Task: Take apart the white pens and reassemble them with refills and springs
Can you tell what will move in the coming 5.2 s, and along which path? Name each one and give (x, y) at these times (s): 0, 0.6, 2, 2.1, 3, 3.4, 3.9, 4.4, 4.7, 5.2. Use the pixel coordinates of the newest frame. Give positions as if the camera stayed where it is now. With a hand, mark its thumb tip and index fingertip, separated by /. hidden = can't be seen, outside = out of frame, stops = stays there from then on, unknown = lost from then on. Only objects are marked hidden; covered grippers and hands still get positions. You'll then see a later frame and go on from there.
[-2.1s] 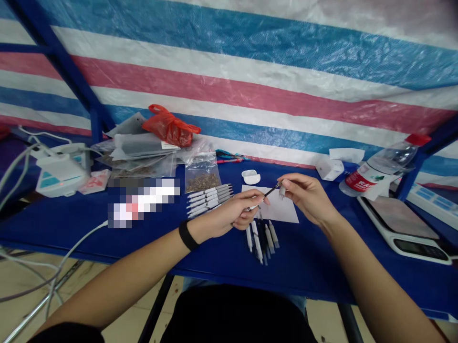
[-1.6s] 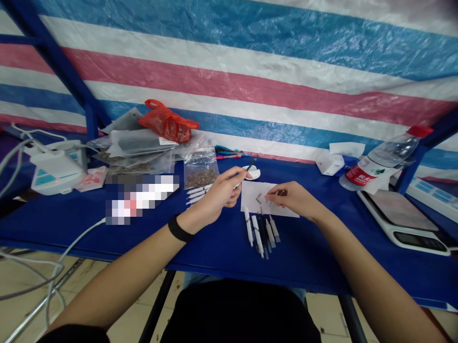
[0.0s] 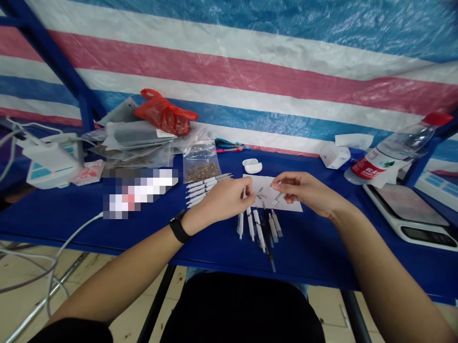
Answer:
white pen barrel: (245, 193) (236, 230) stops
white pen: (211, 198) (211, 198) (231, 196) (235, 193) (266, 194) (266, 195) (269, 189) (268, 189) (262, 195) (260, 195)
grey pen grip with tip: hidden (230, 189) (236, 195) (239, 189) (282, 177) (282, 178) (279, 178) (281, 174) (302, 160) (301, 176)
left hand: (252, 195)/(244, 198) (284, 294)/(262, 270) (221, 199)/(220, 201) (226, 197)/(224, 199) (269, 185)/(266, 206) (269, 187)/(269, 203) (269, 188)/(263, 199) (272, 188)/(268, 199) stops
right hand: (269, 187)/(272, 188) (271, 192)/(277, 190) (274, 186)/(276, 189) (272, 185)/(276, 191) (282, 177)/(278, 187) (275, 182)/(276, 169) (275, 181)/(273, 168) (276, 179)/(275, 164) (302, 161)/(304, 151) (291, 164)/(287, 175)

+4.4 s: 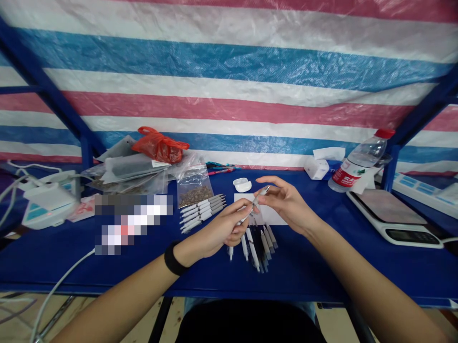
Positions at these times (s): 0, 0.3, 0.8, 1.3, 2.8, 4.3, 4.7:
white pen: (250, 208) (247, 214) (246, 213) (244, 211) (232, 211) (222, 240) (222, 240)
white pen: (203, 218) (203, 218) (203, 218) (203, 218) (203, 218) (203, 218) (213, 211)
grey pen grip with tip: (263, 192) (279, 178) (280, 192) (274, 195) (286, 184) hidden hidden
left hand: (256, 206)/(254, 216) (255, 208)/(258, 216) (256, 208)/(257, 215) (252, 208)/(253, 220) (231, 214)/(230, 218) (203, 217)/(205, 219) (204, 214)/(207, 215)
right hand: (258, 198)/(257, 184) (278, 179)/(280, 170) (270, 182)/(270, 192) (261, 194)/(270, 206) (265, 181)/(276, 192) (269, 223)/(268, 220) (279, 210)/(277, 212)

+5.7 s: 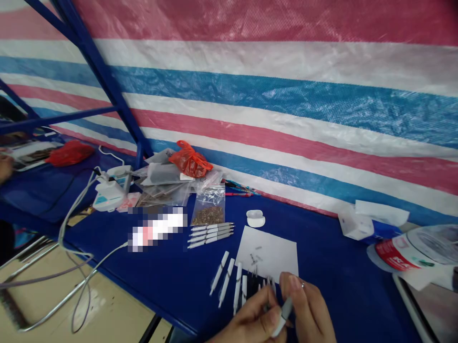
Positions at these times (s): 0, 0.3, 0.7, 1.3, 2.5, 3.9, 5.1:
white pen: (282, 319) (256, 277) (251, 236) (248, 238) (251, 237) (247, 237) (243, 234)
grey pen grip with tip: (288, 306) (263, 275) (260, 235) (257, 238) (258, 236) stops
left hand: (280, 316)/(275, 324) (260, 286)/(248, 283) (248, 239)/(251, 231) (246, 244)/(250, 234) (246, 241)/(249, 232) (247, 241)/(246, 235) (247, 239)/(239, 239)
right hand: (284, 296)/(280, 306) (259, 258)/(267, 276) (257, 240)/(258, 234) (257, 238)/(263, 251) (255, 243)/(260, 239) (255, 245)/(258, 239) (260, 243)/(263, 239)

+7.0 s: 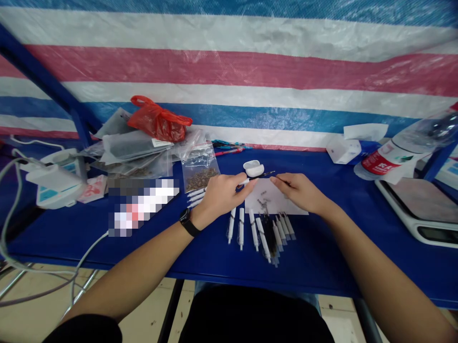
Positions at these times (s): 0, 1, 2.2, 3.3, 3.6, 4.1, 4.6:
white pen: (244, 182) (247, 183) (220, 227) stops
grey pen grip with tip: (283, 181) (293, 172) (285, 196) hidden hidden hidden hidden
left hand: (255, 180)/(242, 191) (254, 185)/(242, 193) (237, 196)/(226, 208) (251, 210)/(253, 217) stops
right hand: (268, 179)/(285, 193) (276, 168)/(277, 175) (267, 203)/(265, 205) (270, 206)/(267, 211) (270, 208)/(266, 210) (268, 214)/(264, 216) (274, 211)/(269, 215)

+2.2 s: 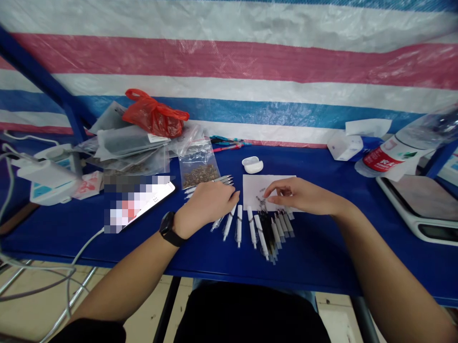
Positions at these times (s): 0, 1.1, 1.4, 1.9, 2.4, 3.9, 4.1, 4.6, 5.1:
white pen: (195, 203) (195, 203) (195, 203) (195, 203) (195, 203) hidden hidden (224, 191) (258, 186)
left hand: (235, 193)/(224, 205) (249, 207)/(252, 214) (250, 210)/(250, 217) (250, 209)/(250, 216) (249, 206)/(249, 215) (235, 189)/(239, 193) (222, 181)/(222, 188) (213, 196)/(212, 197) (250, 186)/(245, 195)
right hand: (265, 199)/(263, 202) (269, 203)/(266, 208) (269, 205)/(265, 207) (267, 211)/(262, 213) (273, 208)/(267, 212) (263, 228)/(258, 222) (264, 233)/(262, 223) (260, 195)/(263, 200) (258, 182)/(265, 200)

